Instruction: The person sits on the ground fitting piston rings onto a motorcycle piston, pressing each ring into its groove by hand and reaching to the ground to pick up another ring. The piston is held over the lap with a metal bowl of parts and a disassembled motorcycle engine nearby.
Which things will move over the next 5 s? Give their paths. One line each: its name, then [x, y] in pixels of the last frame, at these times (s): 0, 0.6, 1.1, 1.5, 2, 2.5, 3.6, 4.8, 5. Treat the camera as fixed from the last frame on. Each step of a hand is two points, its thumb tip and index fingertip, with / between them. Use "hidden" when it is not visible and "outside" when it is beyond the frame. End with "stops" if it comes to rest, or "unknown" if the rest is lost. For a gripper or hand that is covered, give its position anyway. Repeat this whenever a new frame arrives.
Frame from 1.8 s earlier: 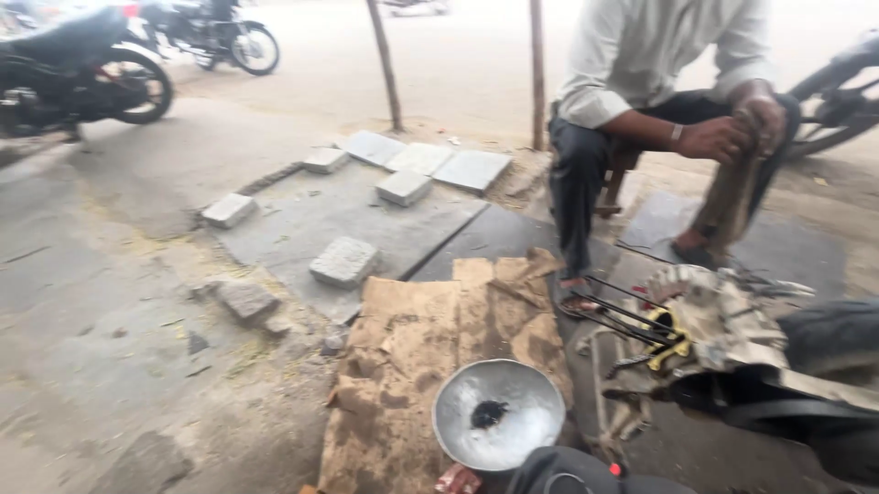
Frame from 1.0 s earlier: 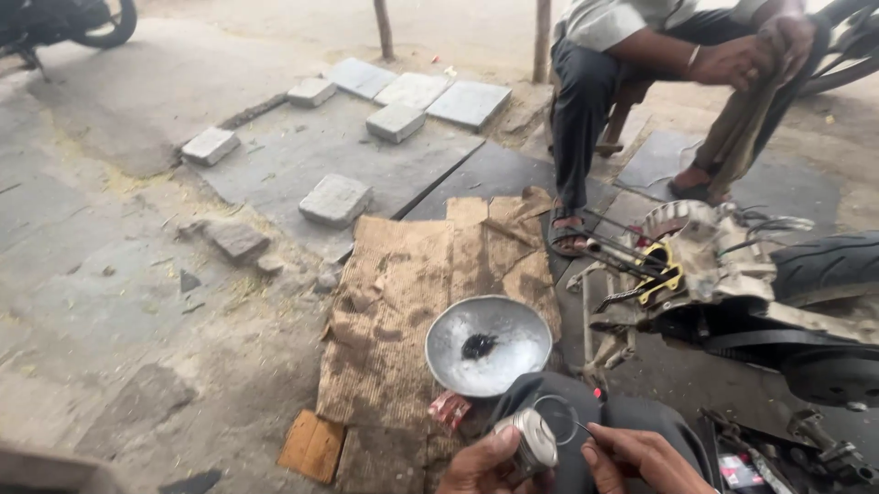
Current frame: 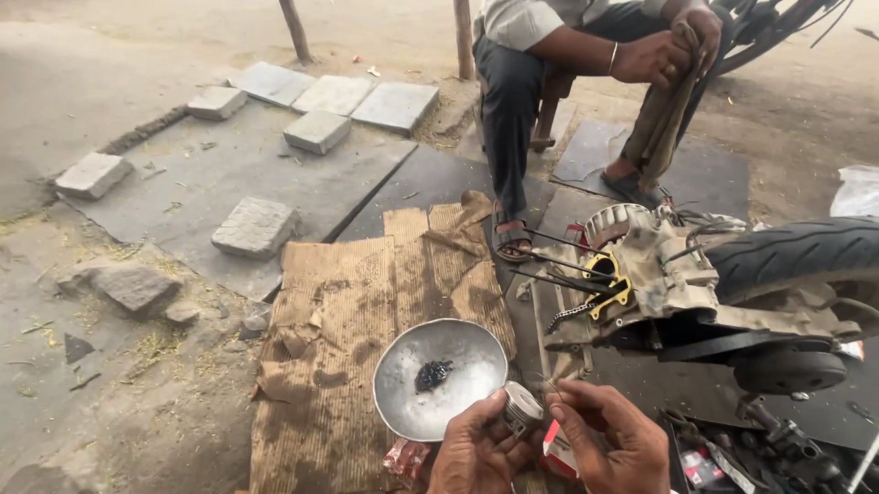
silver motorcycle piston: [518, 410] [509, 413] [500, 416] [517, 410] [518, 405] [529, 408] [529, 410] [528, 396] [529, 396]
thin metal piston ring: [541, 399] [510, 415] [483, 428] [517, 401] [522, 391] [531, 398] [530, 400] [528, 386] [529, 387]
left hand: [494, 395]/[511, 390] [469, 401]/[488, 404] [474, 414]/[499, 393] [502, 402]/[520, 394] [488, 381]/[519, 395] [504, 389]/[523, 400] [496, 389]/[538, 398] [502, 396]/[518, 380] [501, 397]/[518, 381]
right hand: [558, 410]/[557, 389] [463, 470]/[451, 431] [540, 429]/[534, 417] [532, 447]/[542, 409] [531, 444]/[547, 400] [544, 433]/[544, 399] [532, 446]/[544, 405] [562, 411]/[560, 398] [556, 417]/[553, 407]

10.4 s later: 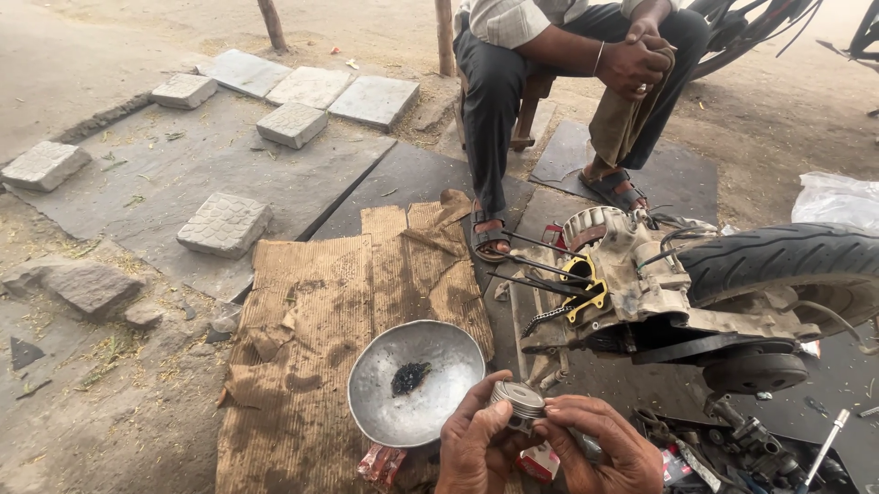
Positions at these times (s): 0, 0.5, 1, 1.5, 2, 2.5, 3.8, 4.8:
left hand: [500, 405]/[505, 377] [502, 406]/[507, 384] [507, 407]/[514, 388] [507, 410]/[498, 386] [508, 411]/[500, 387] [503, 410]/[513, 395] [509, 407]/[500, 386] [486, 402]/[509, 379]
right hand: [543, 424]/[551, 414] [520, 448]/[541, 411] [518, 449]/[539, 412] [519, 447]/[536, 414] [522, 444]/[536, 416] [522, 445]/[542, 415] [523, 439]/[544, 413] [522, 446]/[548, 382]

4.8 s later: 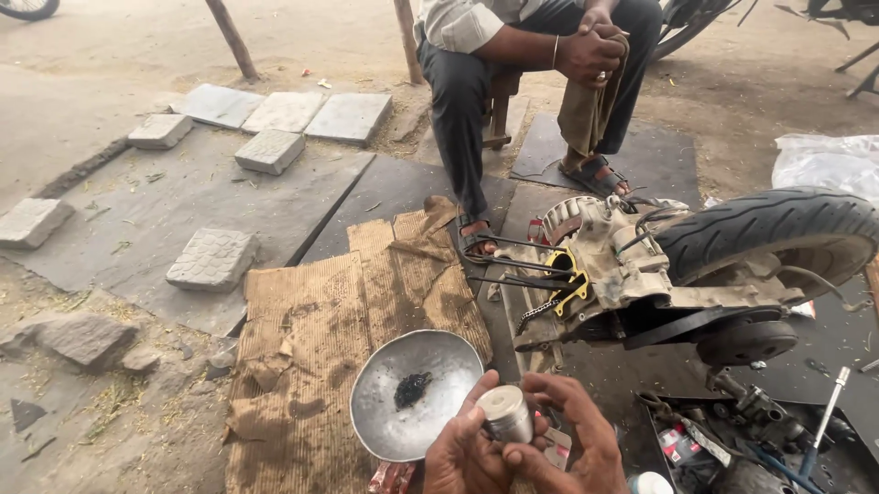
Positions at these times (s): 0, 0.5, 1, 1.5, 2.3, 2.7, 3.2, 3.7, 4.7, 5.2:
silver motorcycle piston: [505, 414] [522, 420] [519, 417] [505, 422] [509, 427] [507, 426] [506, 420] [530, 405] [528, 409] [510, 416]
left hand: [472, 407]/[494, 380] [482, 412]/[498, 378] [505, 418]/[514, 405] [501, 440]/[504, 410] [507, 449]/[503, 411] [507, 447]/[504, 411] [508, 439]/[497, 401] [485, 431]/[501, 394] [508, 439]/[506, 395] [515, 440]/[506, 398]
right hand: [509, 447]/[531, 380] [510, 449]/[531, 394] [509, 444]/[529, 388] [538, 445]/[522, 414] [537, 434]/[529, 417] [540, 433]/[527, 411] [510, 454]/[523, 402] [540, 432]/[541, 380] [535, 442]/[543, 389] [512, 447]/[534, 396]

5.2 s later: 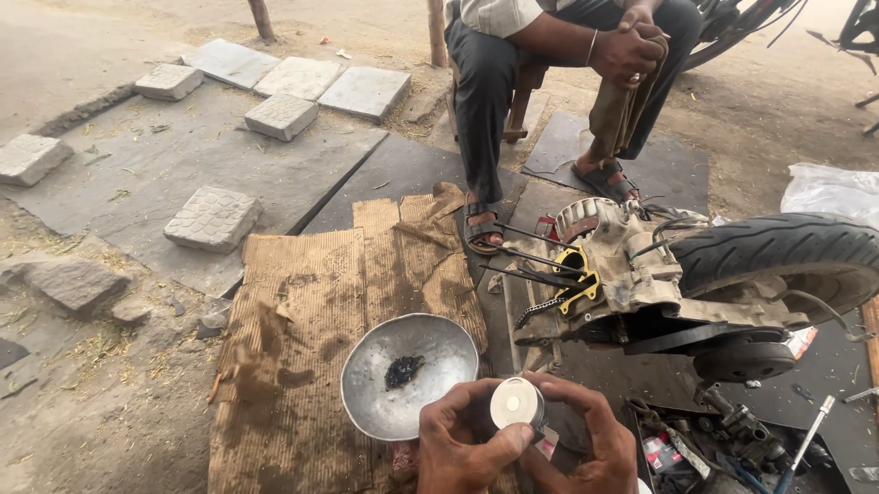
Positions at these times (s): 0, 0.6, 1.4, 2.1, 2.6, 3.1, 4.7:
silver motorcycle piston: [516, 406] [513, 403] [513, 401] [514, 401] [523, 406] [552, 406] hidden
left hand: [521, 430]/[514, 389] [521, 423]/[505, 378] [521, 424]/[503, 377] [520, 423]/[502, 379] [531, 432]/[510, 382] [559, 461]/[507, 360] outside
right hand: [515, 437]/[543, 389] [518, 435]/[545, 416] [516, 432]/[543, 414] [519, 432]/[542, 416] [530, 438]/[553, 382] [527, 430]/[557, 372] unknown

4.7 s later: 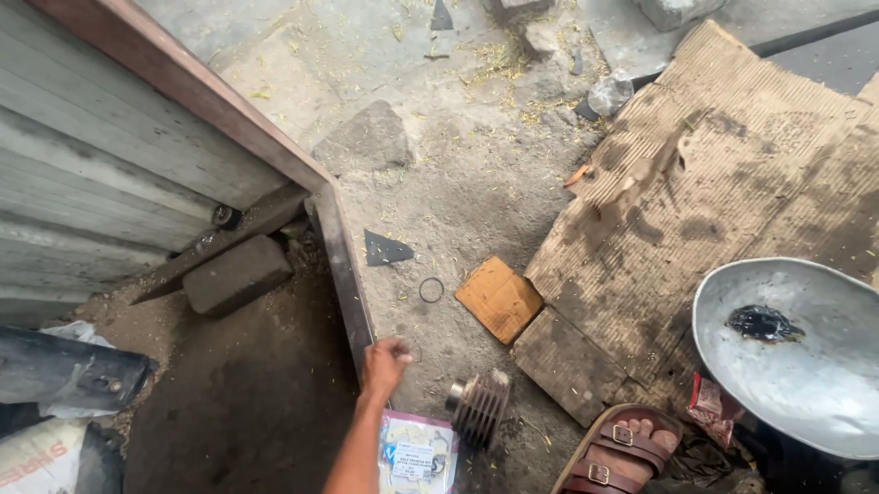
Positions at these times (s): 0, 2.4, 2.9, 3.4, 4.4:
dark metal piston ring: [431, 290] [323, 338] [481, 464] outside outside
left hand: [410, 361]/[403, 355] [335, 334]/[338, 315] [445, 359]/[445, 345] outside outside

